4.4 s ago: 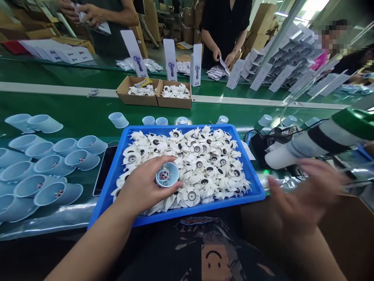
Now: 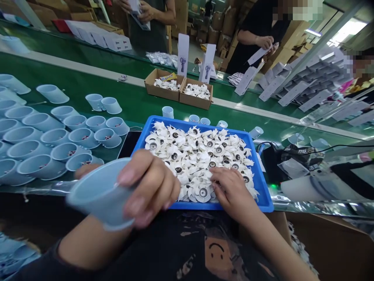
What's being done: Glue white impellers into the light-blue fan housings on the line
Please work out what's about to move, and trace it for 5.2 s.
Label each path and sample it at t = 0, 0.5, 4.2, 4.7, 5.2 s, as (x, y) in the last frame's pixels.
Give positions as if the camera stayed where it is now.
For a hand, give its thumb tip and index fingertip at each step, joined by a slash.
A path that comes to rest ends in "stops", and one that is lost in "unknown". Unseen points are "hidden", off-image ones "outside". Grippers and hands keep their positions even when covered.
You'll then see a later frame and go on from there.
light-blue fan housing: (105, 194) (164, 175) hidden (157, 147) (157, 147)
light-blue fan housing: hidden hidden (181, 140) (165, 109) (179, 171)
left hand: (77, 179)/(168, 159) (149, 178)/(182, 154) (182, 153)/(186, 127) (171, 126)/(163, 83) (182, 197)/(187, 148)
right hand: (216, 185)/(211, 182) (217, 181)/(209, 174) unknown

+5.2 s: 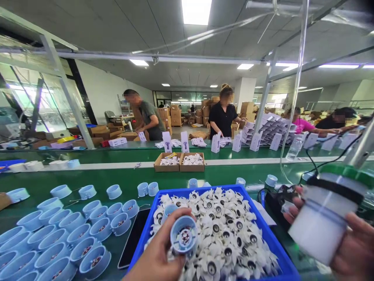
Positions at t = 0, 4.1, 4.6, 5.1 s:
light-blue fan housing: (184, 234) hidden hidden (212, 246)
white impeller: hidden hidden (227, 214) (241, 216)

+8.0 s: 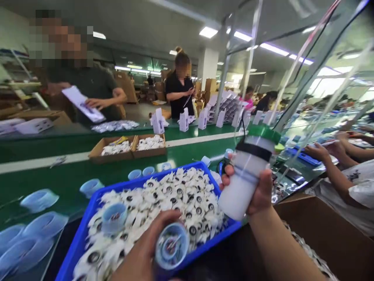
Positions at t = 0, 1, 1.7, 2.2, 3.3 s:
white glue bottle with green lid: (248, 172) (219, 182) (235, 163) stops
light-blue fan housing: (171, 246) (183, 253) (139, 239) (143, 240) (180, 235)
left hand: (190, 269)/(181, 209) outside/(193, 226) (154, 240)/(149, 219) (158, 244)/(153, 221) (183, 246)/(186, 215)
right hand: (272, 170)/(234, 156) (230, 189)/(209, 165) (218, 202)/(219, 198) (215, 216)/(204, 213) (186, 233)/(181, 226)

